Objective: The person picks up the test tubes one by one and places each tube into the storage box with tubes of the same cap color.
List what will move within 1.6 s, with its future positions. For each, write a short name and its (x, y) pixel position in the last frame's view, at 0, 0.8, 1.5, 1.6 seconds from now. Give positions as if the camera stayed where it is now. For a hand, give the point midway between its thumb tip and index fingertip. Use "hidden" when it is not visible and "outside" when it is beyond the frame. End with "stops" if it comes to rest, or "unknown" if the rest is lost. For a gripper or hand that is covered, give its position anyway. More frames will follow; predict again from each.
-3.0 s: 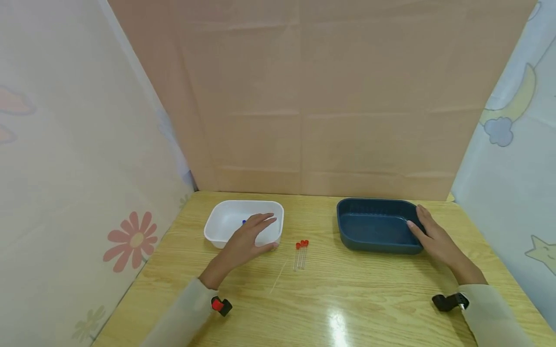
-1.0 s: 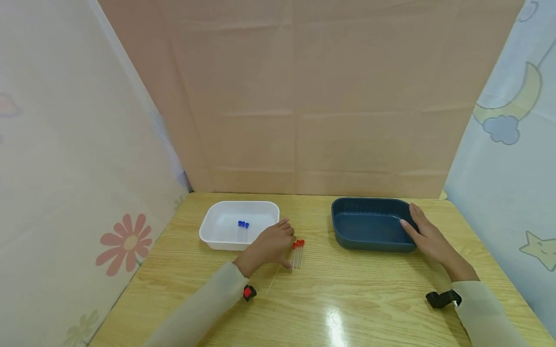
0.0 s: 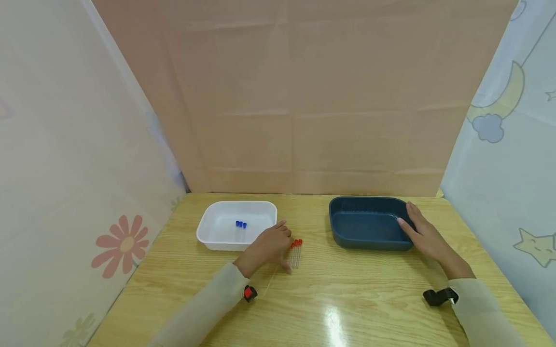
red-capped test tube: (291, 256) (295, 239) (315, 228) (319, 225)
left hand: (293, 263) (299, 244) (321, 230) (325, 227)

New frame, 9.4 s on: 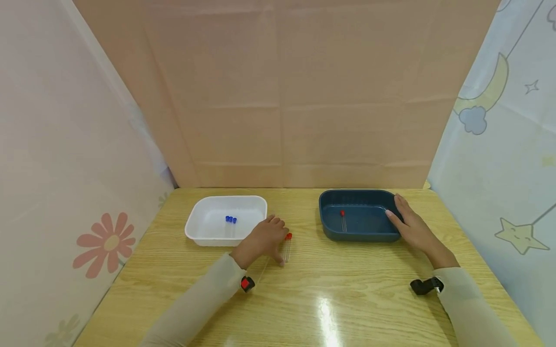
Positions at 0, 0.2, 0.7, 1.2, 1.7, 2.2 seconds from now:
red-capped test tube: (284, 248) (284, 248) (284, 247) (284, 243) (293, 229) (306, 224)
left hand: (288, 252) (288, 253) (289, 252) (287, 250) (297, 231) (311, 227)

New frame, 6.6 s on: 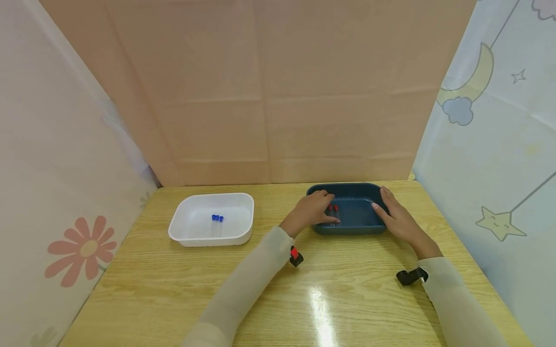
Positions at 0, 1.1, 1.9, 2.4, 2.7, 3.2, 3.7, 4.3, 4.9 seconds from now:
red-capped test tube: hidden (275, 245) (275, 245) (275, 245) (275, 245) (275, 245) (276, 245) (278, 241) (294, 224)
left hand: (342, 212) (320, 214) (298, 228) (287, 238) (284, 243) (281, 248) (281, 248) (285, 244) (299, 226)

